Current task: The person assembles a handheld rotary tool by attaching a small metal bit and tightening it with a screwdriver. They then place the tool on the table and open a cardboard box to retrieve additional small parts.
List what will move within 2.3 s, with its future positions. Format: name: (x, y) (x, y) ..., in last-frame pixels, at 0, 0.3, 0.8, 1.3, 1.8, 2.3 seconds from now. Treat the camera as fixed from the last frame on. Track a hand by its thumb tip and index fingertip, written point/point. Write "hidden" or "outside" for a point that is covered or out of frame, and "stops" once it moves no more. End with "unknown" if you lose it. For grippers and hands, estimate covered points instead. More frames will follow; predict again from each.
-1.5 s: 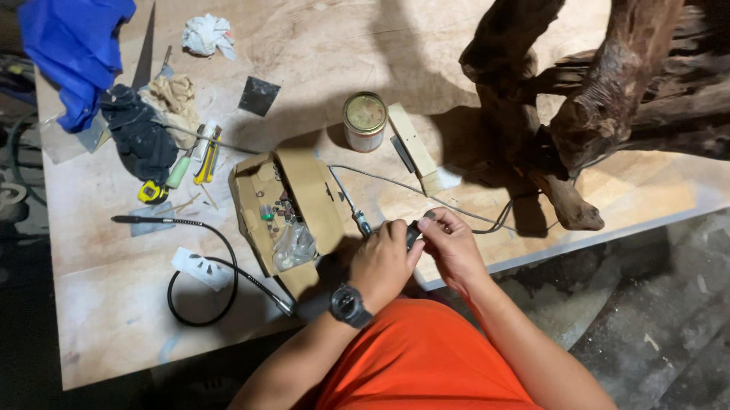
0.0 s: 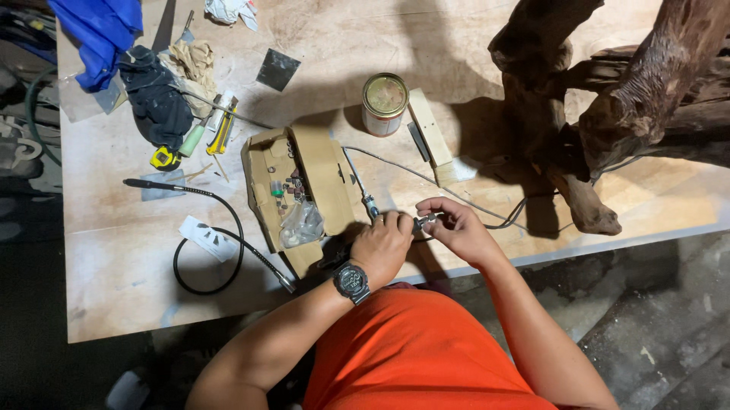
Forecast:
black handheld rotary tool: (411, 227) (411, 225) (406, 228) (401, 241) (398, 241) (399, 246)
small metal wrench: (428, 219) (426, 218) hidden hidden hidden (450, 222)
left hand: (410, 238)/(401, 223) (408, 239)/(400, 223) (406, 244)/(396, 230) (408, 253)/(391, 238) stops
right hand: (425, 227)/(418, 209) (426, 227)/(417, 212) (441, 209)/(434, 199) (432, 221)/(422, 219) (435, 209)/(431, 208) (422, 220)/(417, 216)

